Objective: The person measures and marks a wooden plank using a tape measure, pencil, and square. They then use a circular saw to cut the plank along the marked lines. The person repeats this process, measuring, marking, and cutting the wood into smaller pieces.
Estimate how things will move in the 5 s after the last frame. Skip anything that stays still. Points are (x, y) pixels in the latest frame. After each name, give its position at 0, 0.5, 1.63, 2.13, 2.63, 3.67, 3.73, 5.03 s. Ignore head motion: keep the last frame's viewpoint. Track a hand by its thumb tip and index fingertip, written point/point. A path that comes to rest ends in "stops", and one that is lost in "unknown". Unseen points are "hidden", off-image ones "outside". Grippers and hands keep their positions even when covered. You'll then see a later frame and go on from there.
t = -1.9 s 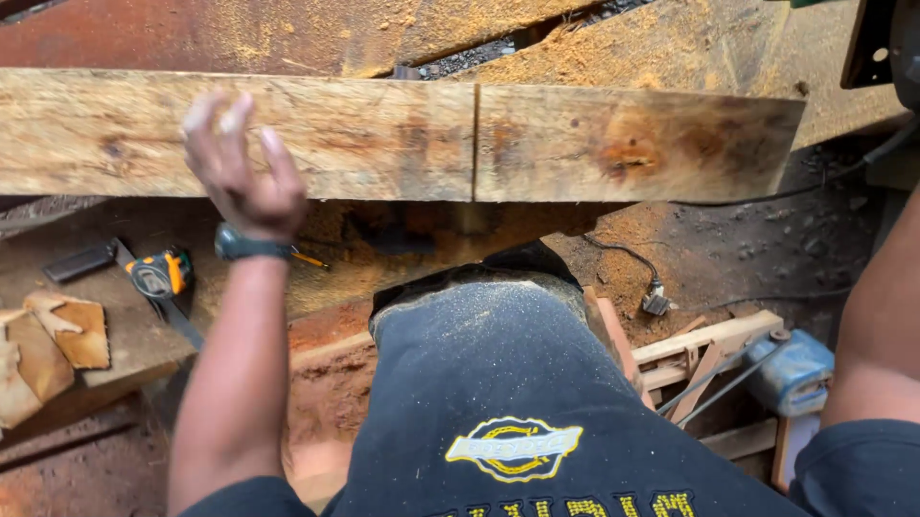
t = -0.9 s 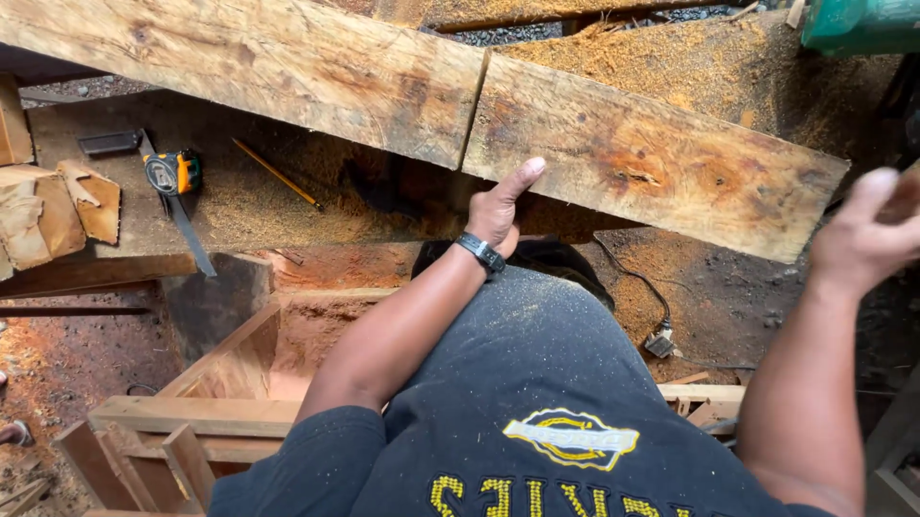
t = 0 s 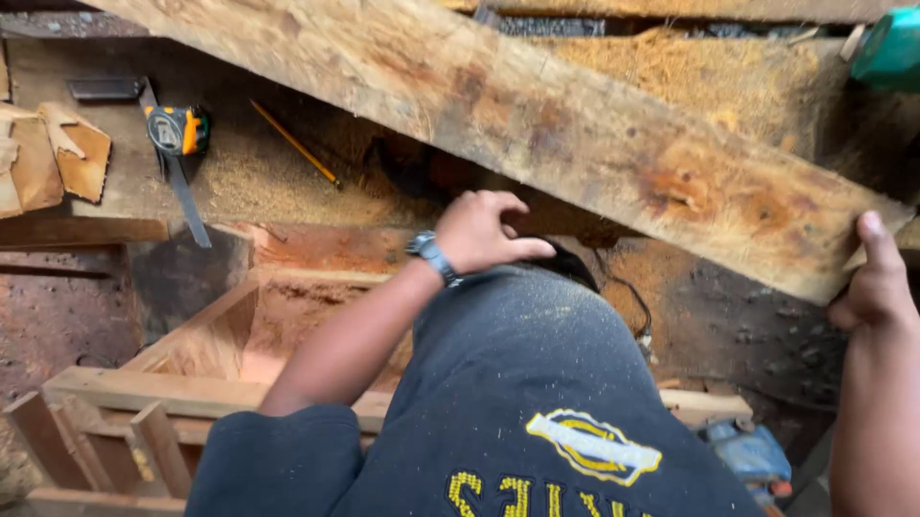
long wooden plank: (302, 40) (271, 75) (287, 74) (276, 98) stops
short wooden block: (683, 180) (634, 257) (721, 329) (697, 280) (705, 253) (559, 341) (527, 341) (140, 332)
claw hammer: (417, 172) (473, 72) stops
left hand: (553, 250)/(528, 216) (468, 86)/(428, 109) (473, 98)/(456, 90) (617, 163)/(627, 146) (627, 317)/(653, 249) (499, 350)/(534, 299) (473, 350)/(504, 299) (254, 318)/(232, 276)
right hand: (868, 216)/(840, 204) (795, 298)/(755, 305) outside (740, 499)/(780, 478) (648, 334)/(727, 293) (609, 318)/(631, 284) (591, 318)/(609, 284) (197, 333)/(206, 270)

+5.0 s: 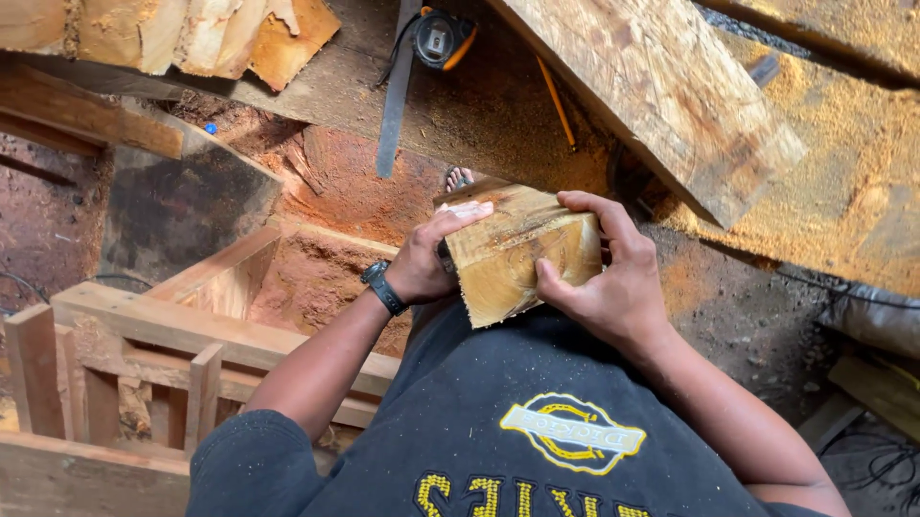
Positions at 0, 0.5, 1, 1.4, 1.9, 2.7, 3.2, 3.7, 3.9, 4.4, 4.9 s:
long wooden plank: (640, 72) (640, 72) (640, 72) (640, 72) (640, 72) (640, 72) (640, 72) (640, 72) (640, 72) (623, 15) outside
short wooden block: (520, 251) (537, 253) (259, 182) (310, 17) outside outside stops
left hand: (482, 267)/(486, 215) (505, 291)/(494, 228) (143, 233)/(26, 206) outside (317, 167)/(309, 131) unknown
right hand: (541, 266)/(570, 200) (617, 314)/(623, 174) (483, 280)/(447, 220) (439, 99)/(409, 31) outside outside (833, 140)/(834, 140) (785, 182)/(746, 187) (751, 194)/(735, 190) (709, 199)/(697, 215) (752, 188)/(731, 176)

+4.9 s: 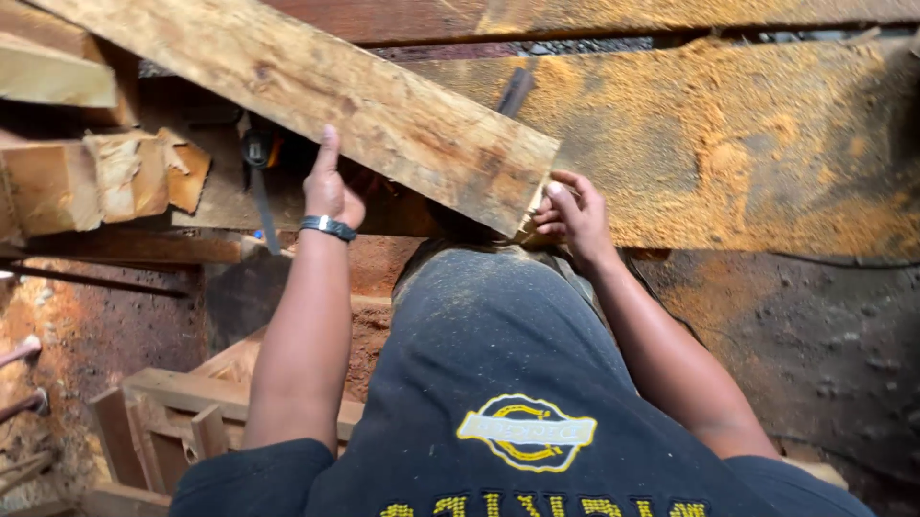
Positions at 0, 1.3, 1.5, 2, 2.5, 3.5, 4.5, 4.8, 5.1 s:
long wooden plank: (309, 89) (480, 93) (494, 89) (468, 64) (470, 64) hidden (465, 74) stops
orange and black tape measure: (260, 148) (260, 148) (260, 148) (260, 148) (260, 148) (260, 148) (292, 143) (281, 147) (333, 169)
orange pencil: (379, 169) (379, 169) (379, 169) (379, 169) (379, 169) (379, 169) (347, 154) (346, 162) (385, 139)
left hand: (334, 122)/(336, 134) (312, 94)/(330, 99) (320, 84)/(335, 91) (324, 63)/(294, 44) outside (222, 61)/(213, 52) (275, 119)/(298, 111) (278, 141)/(289, 116) (352, 181)/(350, 131)
right hand: (548, 188)/(550, 179) (843, 212)/(842, 199) (878, 222)/(869, 234) (833, 226)/(895, 216) (881, 213)/(905, 229) unknown

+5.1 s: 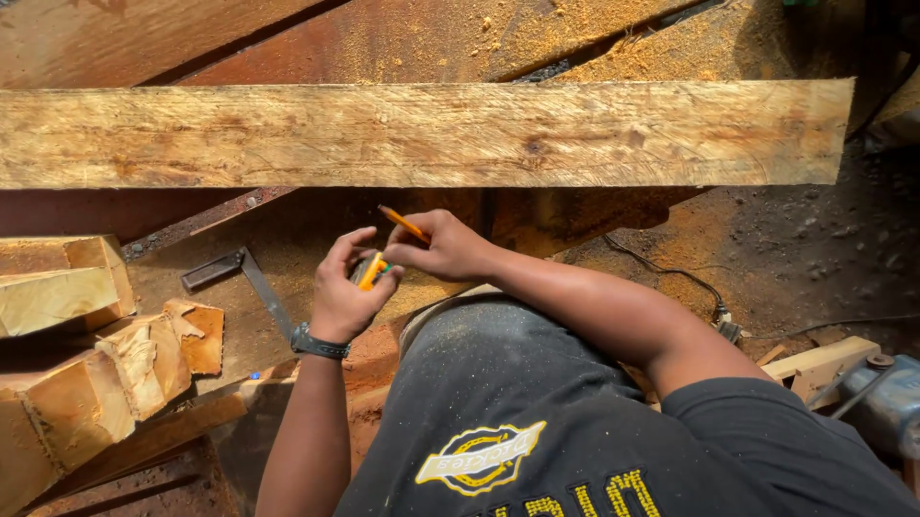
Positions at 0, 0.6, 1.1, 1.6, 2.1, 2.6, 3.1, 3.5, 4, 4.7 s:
orange and black tape measure: (369, 270) (434, 179) (382, 131) (373, 132) (369, 133) (370, 126) stops
orange pencil: (405, 224) (792, 151) (890, 97) (814, 67) (533, 157) (624, 153) (571, 171) (566, 172) (566, 173) (741, 122)
left hand: (395, 272)/(376, 230) (459, 187)/(451, 169) (401, 130)/(384, 135) (394, 132)/(380, 128) (388, 142)/(381, 137) (388, 142)/(381, 136) (386, 145)/(380, 135) (385, 145)/(379, 134) (385, 144)/(380, 135) (396, 145)/(384, 138)
right hand: (398, 246)/(397, 247) (747, 159)/(750, 154) (844, 103)/(848, 107) (750, 107)/(737, 69) (484, 138)/(487, 135) (565, 131)/(571, 128) (522, 143)/(531, 142) (522, 142)/(531, 141) (522, 144)/(531, 144) (711, 124)/(714, 119)

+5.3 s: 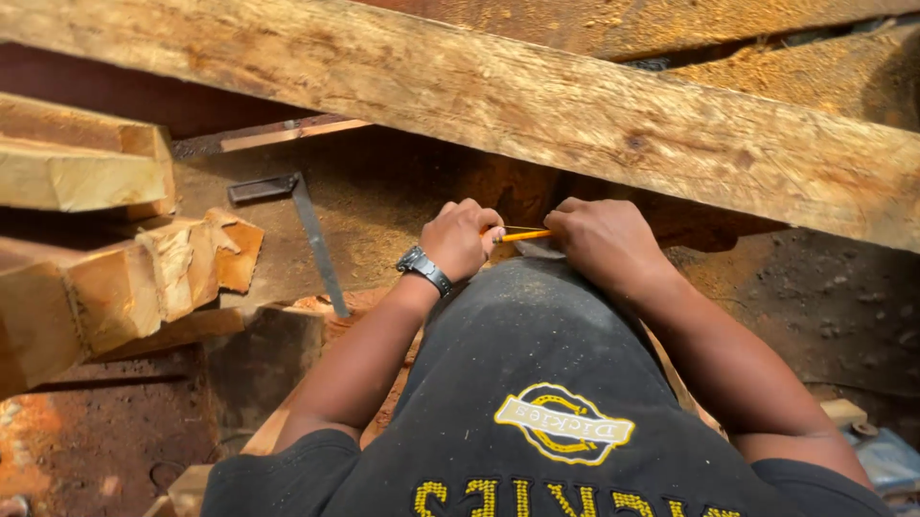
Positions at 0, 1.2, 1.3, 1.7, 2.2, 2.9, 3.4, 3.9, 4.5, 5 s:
orange and black tape measure: (486, 234) (367, 231) stops
orange pencil: (529, 234) (722, 162) (739, 162) (750, 207) (661, 103) (661, 108) (651, 243) (480, 194) (418, 193) (418, 193)
metal try square: (308, 218) (480, 78) (564, 95) (603, 126) (603, 125) (602, 127) (590, 115) (408, 245) (306, 215) (321, 208)
left hand: (500, 229)/(497, 226) (429, 24)/outside (532, 26)/outside (620, 71)/(613, 18) (613, 75)/(603, 27) (613, 78)/(604, 30) (598, 55)/(579, 33) (440, 212)/(409, 184) (294, 173)/(267, 162) (557, 258)/(562, 230)
right hand: (564, 233)/(561, 235) (703, 187)/(695, 183) (718, 188)/(711, 182) (735, 183)/(733, 180) (669, 96)/(667, 73) (666, 106)/(665, 83) (644, 246)/(641, 239) (513, 219)/(509, 202) (458, 214)/(445, 205) (696, 188)/(690, 203)

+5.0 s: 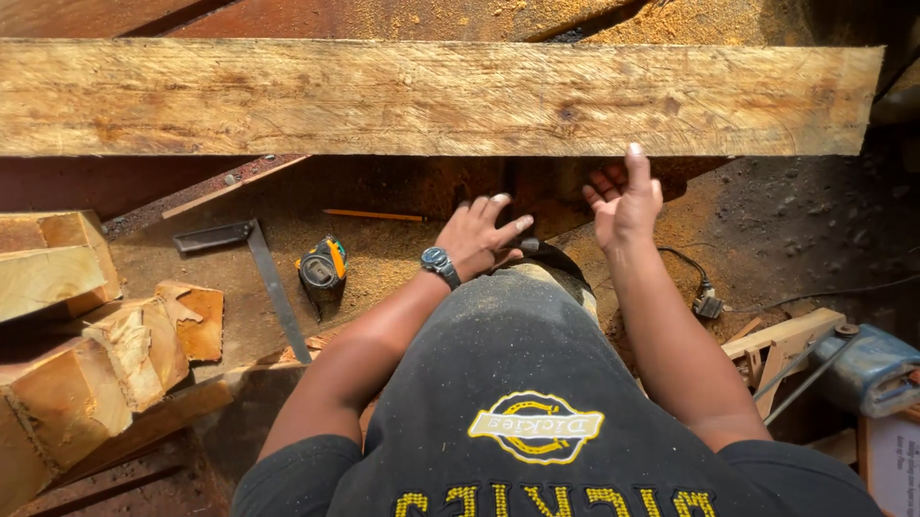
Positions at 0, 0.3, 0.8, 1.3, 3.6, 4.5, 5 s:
long wooden plank: (438, 98) (456, 101) (521, 102) (524, 102) (496, 107) (378, 109) (383, 97)
claw hammer: (515, 237) (507, 232) (475, 225) (459, 223) (459, 223) hidden hidden
green circular saw: hidden hidden outside hidden (815, 189) (510, 173) (496, 162)
left hand: (521, 248)/(518, 220) (511, 253)/(507, 233) (493, 243)/(481, 227) (440, 37)/(396, 47) (479, 57)/(459, 45) (508, 143)/(488, 26) (506, 143)/(483, 26)
right hand: (631, 149)/(631, 164) (669, 123)/(658, 134) (741, 122)/(736, 139) (708, 131)/(692, 137) (842, 273)/(824, 278) (525, 261)/(522, 281) (524, 257)/(521, 277)

